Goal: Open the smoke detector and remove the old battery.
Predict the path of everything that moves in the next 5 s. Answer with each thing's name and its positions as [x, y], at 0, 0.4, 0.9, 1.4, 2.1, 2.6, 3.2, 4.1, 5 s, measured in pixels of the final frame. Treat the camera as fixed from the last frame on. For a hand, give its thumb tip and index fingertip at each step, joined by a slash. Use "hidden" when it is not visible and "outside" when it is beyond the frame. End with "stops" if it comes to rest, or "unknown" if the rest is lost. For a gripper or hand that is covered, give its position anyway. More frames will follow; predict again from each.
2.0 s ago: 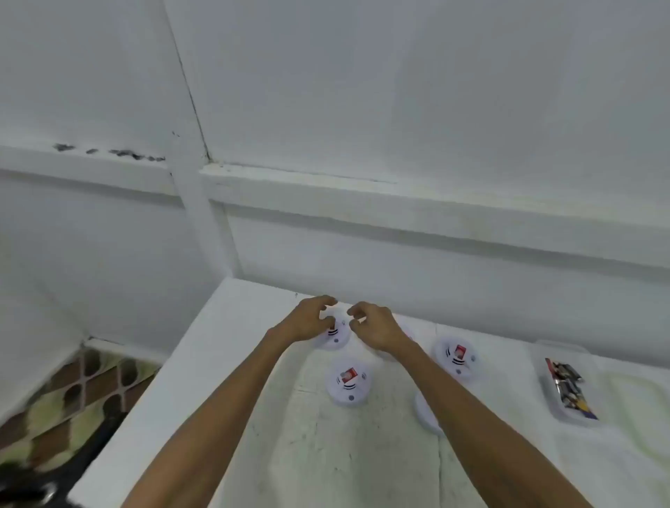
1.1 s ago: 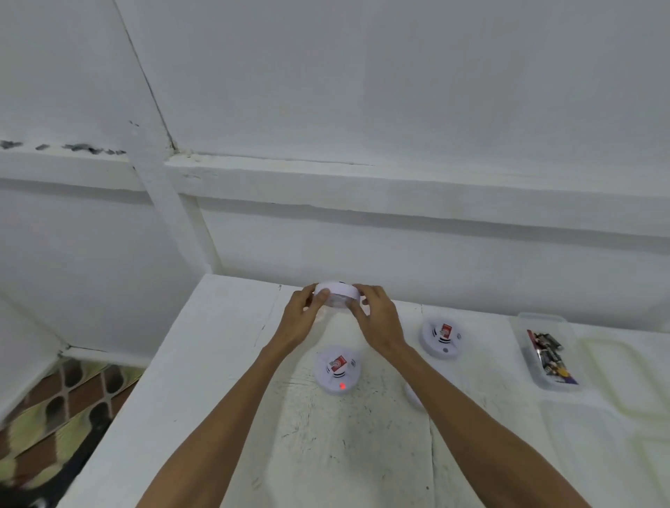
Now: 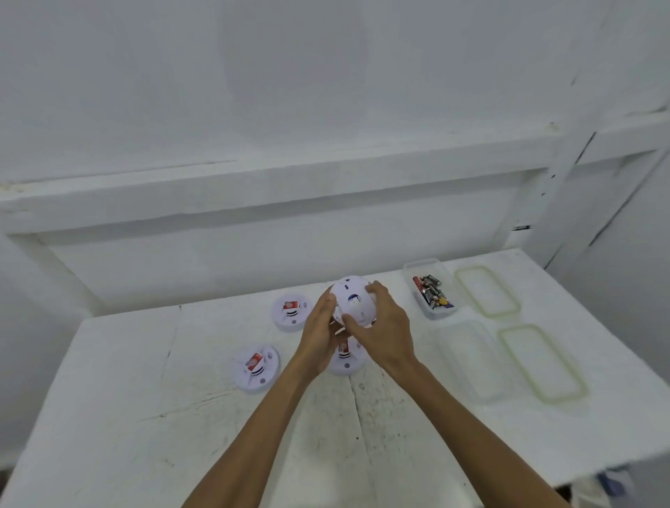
round white smoke detector: [351, 304] [360, 310] [336, 318] [351, 329] [396, 362] [397, 378] stops
white detector cover plate: [355, 299] [370, 298] [407, 339] [397, 345] stops
blue and yellow battery: hidden [352, 296] [337, 304] [364, 320] [408, 360] [411, 377] [412, 376] [429, 350] hidden
blue and yellow battery: hidden [352, 301] [337, 310] [357, 324] [402, 361] [405, 377] stops
left hand: [333, 296]/[344, 289] [344, 294]/[355, 294] [337, 321]/[327, 310] [354, 326]/[354, 320] [413, 394]/[396, 343] [412, 408]/[390, 354] [415, 406]/[382, 357] stops
right hand: [344, 315]/[365, 289] [367, 312]/[377, 302] [406, 341]/[413, 343] [399, 343]/[405, 330] [411, 357]/[415, 347] [418, 380]/[414, 365] [425, 370]/[418, 364] [432, 346]/[434, 341] [480, 365]/[464, 363]

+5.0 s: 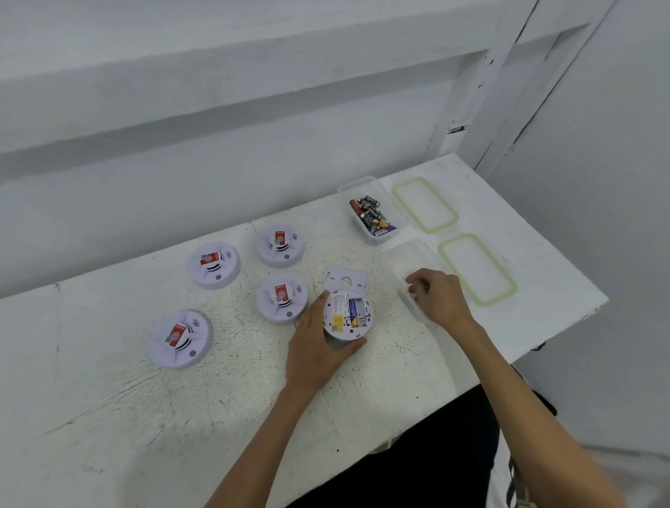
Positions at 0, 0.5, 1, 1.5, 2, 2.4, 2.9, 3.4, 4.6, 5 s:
blue and yellow battery: [353, 312] [354, 312] [353, 314] [353, 316] [344, 322] [342, 315] [342, 310] hidden [359, 281] [415, 285]
right hand: [423, 285]/[409, 285] [375, 289]/[371, 281] [359, 320]/[351, 306] [359, 324]/[353, 310] [356, 325]/[359, 306] [347, 332]/[352, 304] [334, 309]/[343, 298] [336, 299]/[345, 293] [357, 281]/[360, 275] [416, 281]/[414, 273]

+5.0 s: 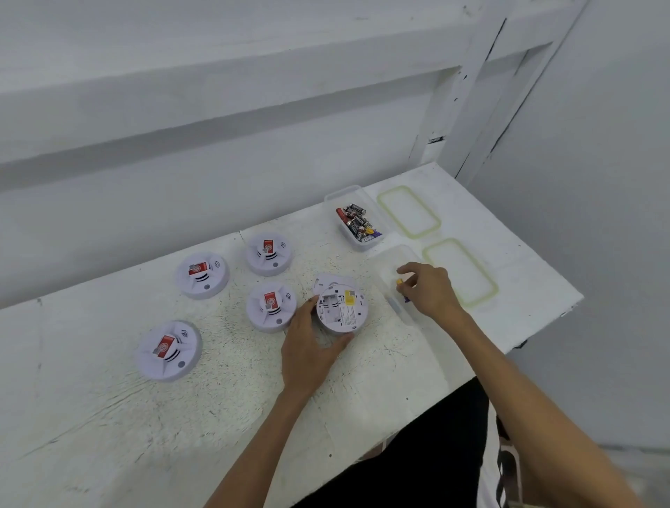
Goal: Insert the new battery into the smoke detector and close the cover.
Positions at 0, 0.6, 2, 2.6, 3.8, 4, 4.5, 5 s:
blue and yellow battery: hidden hidden [368, 218] [334, 300] stops
black battery: hidden hidden hidden hidden hidden hidden [363, 220] [344, 260]
right hand: [403, 285]/[401, 277] [406, 292]/[403, 297] [373, 213]/[367, 213] [333, 284]/[333, 283] [370, 230]/[366, 224] [366, 230]/[370, 227] [360, 231]/[364, 224] [345, 256]/[349, 251]

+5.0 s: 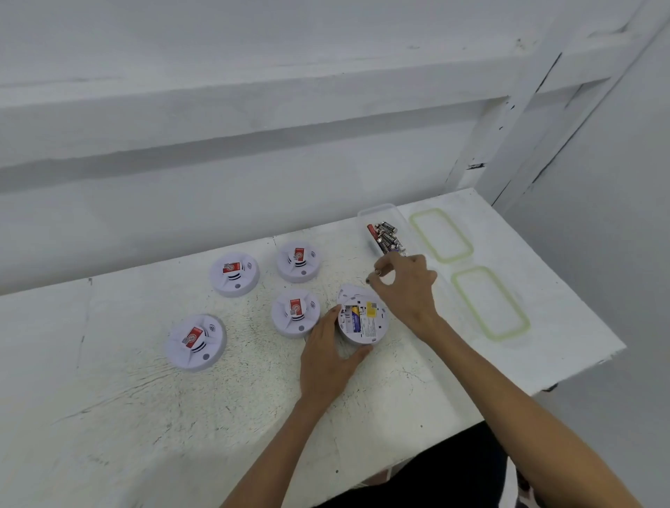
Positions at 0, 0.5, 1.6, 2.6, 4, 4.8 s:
round white smoke detector: [362, 319] [359, 321] [361, 322] [353, 332] stops
white detector cover plate: [355, 292] [355, 292] [355, 292] [357, 303] [356, 333] [355, 335]
black battery: [372, 277] [349, 321] [349, 321] [353, 318] hidden hidden
left hand: [373, 343]/[340, 307] [369, 346]/[340, 307] [368, 342]/[350, 308] [362, 361]/[342, 310] [363, 358]/[336, 315] [367, 359]/[335, 319]
right hand: [373, 272]/[377, 268] [347, 337]/[356, 330] [348, 315]/[351, 297] [370, 319]/[367, 289] [359, 346]/[370, 303] [354, 350]/[369, 316]

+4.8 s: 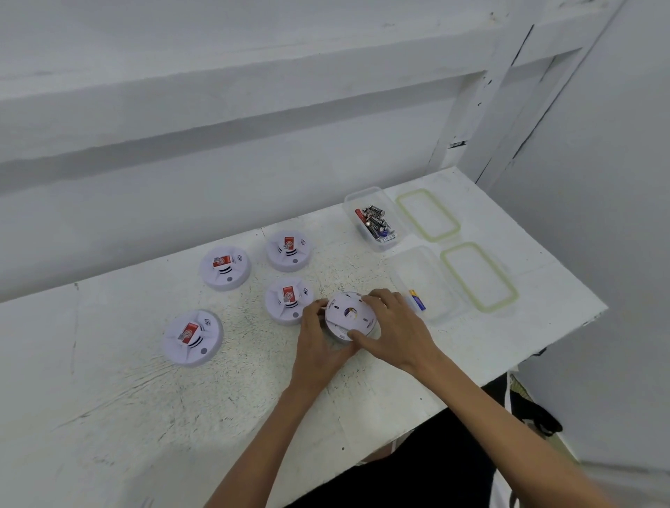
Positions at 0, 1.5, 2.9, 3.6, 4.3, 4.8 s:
round white smoke detector: [350, 318] [350, 314] [347, 304] stops
left hand: [364, 339]/[330, 304] [330, 317]/[326, 301] [345, 322]/[332, 288] [345, 323]/[329, 289] [346, 323]/[328, 289] [326, 312]/[327, 291]
right hand: [351, 331]/[363, 297] [365, 324]/[363, 307] [365, 298]/[356, 307] stops

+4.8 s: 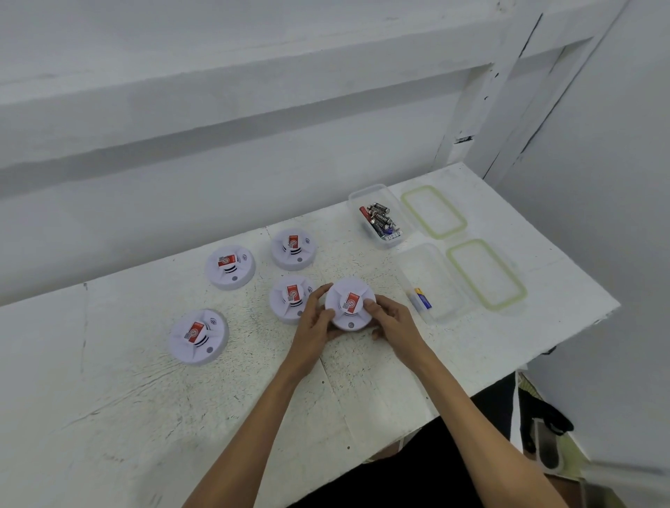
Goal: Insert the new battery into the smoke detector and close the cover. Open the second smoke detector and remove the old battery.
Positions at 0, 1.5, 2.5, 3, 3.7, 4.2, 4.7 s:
round white smoke detector: [351, 304] [351, 304] [351, 304] [351, 304] [288, 269] [147, 291] [136, 302]
left hand: [331, 310]/[331, 289] [333, 309]/[332, 288] [333, 309]/[333, 287] [333, 309]/[335, 288] [274, 280]/[270, 259] [178, 314]/[160, 289] [167, 325]/[127, 311]
right hand: [365, 299]/[357, 300] [366, 300]/[357, 300] [366, 300]/[357, 301] [367, 300]/[357, 301] [308, 258]/[315, 257] [175, 277]/[178, 279] [174, 294]/[173, 305]

